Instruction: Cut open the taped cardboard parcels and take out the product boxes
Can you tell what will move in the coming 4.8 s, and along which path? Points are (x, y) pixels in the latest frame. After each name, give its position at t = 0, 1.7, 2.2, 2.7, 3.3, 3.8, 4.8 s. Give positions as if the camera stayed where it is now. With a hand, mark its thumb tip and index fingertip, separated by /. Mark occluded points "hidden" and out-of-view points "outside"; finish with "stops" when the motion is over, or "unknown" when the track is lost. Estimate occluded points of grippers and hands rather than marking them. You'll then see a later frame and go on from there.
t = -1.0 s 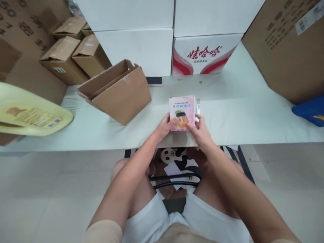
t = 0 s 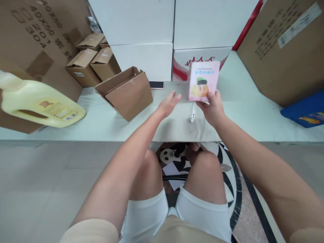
open brown cardboard carton: (127, 93) (126, 93) (153, 81) (255, 90) (243, 73) (233, 59) (229, 71)
pink product box: (204, 81) (222, 73) (222, 73) (222, 73) hidden hidden hidden
left hand: (181, 95)/(179, 92) (177, 124)/(176, 116) (176, 124)/(175, 118) (176, 123)/(175, 115) (175, 122)/(175, 114) (175, 122)/(174, 115) (144, 142)/(145, 150)
right hand: (206, 91)/(208, 87) (136, 71)/(135, 65) (176, 84)/(175, 80) (278, 108)/(286, 101) (260, 80)/(258, 76) (240, 60)/(228, 65) outside

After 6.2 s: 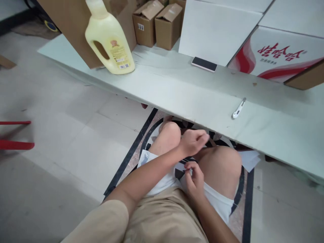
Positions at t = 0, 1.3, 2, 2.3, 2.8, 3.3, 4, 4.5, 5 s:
brown parcel with two tape strips: (169, 26) (169, 26) (162, 31) (165, 37) (194, 74) (211, 87) (231, 107) (239, 105) (240, 104)
white utility knife: (239, 109) (239, 109) (239, 109) (239, 109) (236, 104) (247, 102) outside (263, 113) (264, 110)
left hand: (210, 134)/(203, 144) (207, 91)/(203, 98) (185, 71)/(178, 75) (179, 66)/(173, 73) (176, 58)/(174, 52) (207, 65)/(203, 58) (224, 89)/(223, 83) stops
right hand: (188, 169)/(185, 170) (206, 118)/(205, 120) (161, 21)/(163, 32) (168, 45)/(168, 36) (227, 104)/(232, 101) (245, 106)/(246, 100) outside/(321, 83) (243, 98)/(245, 96) (243, 92)/(242, 95)

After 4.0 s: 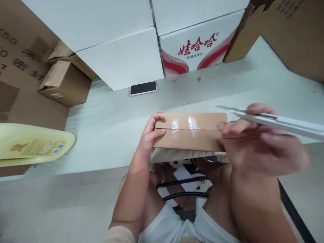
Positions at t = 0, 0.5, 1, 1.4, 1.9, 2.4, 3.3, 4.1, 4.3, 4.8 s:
brown parcel with two tape strips: (190, 132) (195, 129) (195, 128) (193, 129) (191, 131) (191, 131) (190, 130) (162, 135) (160, 134) (173, 137)
white utility knife: (273, 122) (213, 160) (213, 153) (219, 151) (249, 141) (249, 149) (227, 109) (221, 114) stops
left hand: (165, 131)/(162, 120) (165, 132)/(163, 123) (165, 132)/(163, 123) (165, 132)/(163, 123) (165, 131)/(163, 123) (165, 131)/(162, 122) (155, 122)/(159, 127) (115, 132)/(137, 137) (108, 138)/(127, 137) (136, 140)/(142, 137)
right hand: (269, 133)/(247, 118) (184, 145)/(184, 143) (180, 137)/(182, 139) (189, 133)/(190, 138) (219, 130)/(220, 131) (209, 134)/(207, 135) (221, 119)/(221, 109) (199, 139)/(182, 137) (194, 142)/(179, 137) (210, 146)/(195, 147)

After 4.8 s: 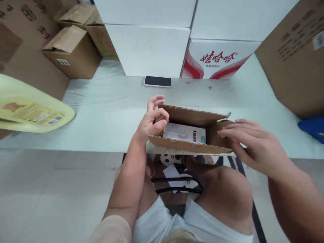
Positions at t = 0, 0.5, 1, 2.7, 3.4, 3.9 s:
brown parcel with two tape strips: (190, 130) (191, 135) (186, 134) (152, 101) (152, 95) (119, 100)
white and teal product box: (185, 134) (181, 135) (176, 137) (218, 118) (202, 113) (206, 117)
left hand: (166, 123)/(164, 123) (169, 129)/(164, 126) (167, 128)/(161, 126) (124, 106)/(131, 113) (164, 113)/(152, 112) (155, 105)/(147, 99)
right hand: (229, 140)/(217, 139) (199, 140)/(206, 143) (192, 135)/(204, 132) (242, 126)/(232, 118) (214, 117)/(213, 120) (216, 118)/(215, 118)

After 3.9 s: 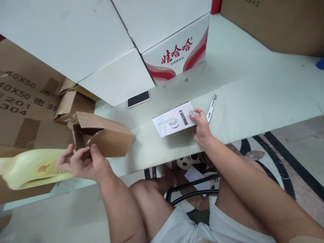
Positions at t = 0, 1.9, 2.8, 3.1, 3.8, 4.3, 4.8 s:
brown parcel with two tape strips: (103, 136) (99, 136) (99, 136) (99, 136) (90, 140) (125, 105) (238, 57)
white and teal product box: (175, 119) (99, 35) (218, 51) (214, 47) (192, 61) stops
left hand: (113, 136)/(105, 134) (107, 77)/(103, 68) (180, 128)/(175, 136) (182, 132)/(181, 138) unknown
right hand: (189, 114)/(195, 112) (124, 81)/(136, 63) (224, 50)/(229, 51) (223, 45)/(220, 49) (113, 149)/(115, 145) (141, 113)/(146, 111) (266, 64)/(275, 63)

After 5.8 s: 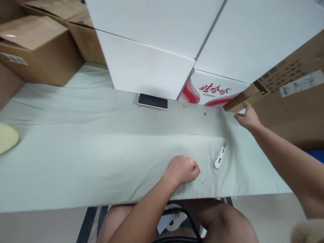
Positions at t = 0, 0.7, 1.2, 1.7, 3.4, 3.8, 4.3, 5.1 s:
white utility knife: (220, 156) (220, 156) (220, 156) hidden (280, 209) (277, 210) (273, 200) (237, 158)
brown parcel with barcode sticker: (40, 51) (40, 51) (79, 69) hidden (215, 155) (212, 154) (209, 152) (197, 149)
left hand: (194, 167)/(191, 174) (170, 168)/(172, 170) (145, 153)/(143, 166) (137, 144)/(137, 132) (209, 177)/(200, 154) (209, 176)/(197, 152) (209, 173)/(196, 149) (193, 158)/(196, 152)

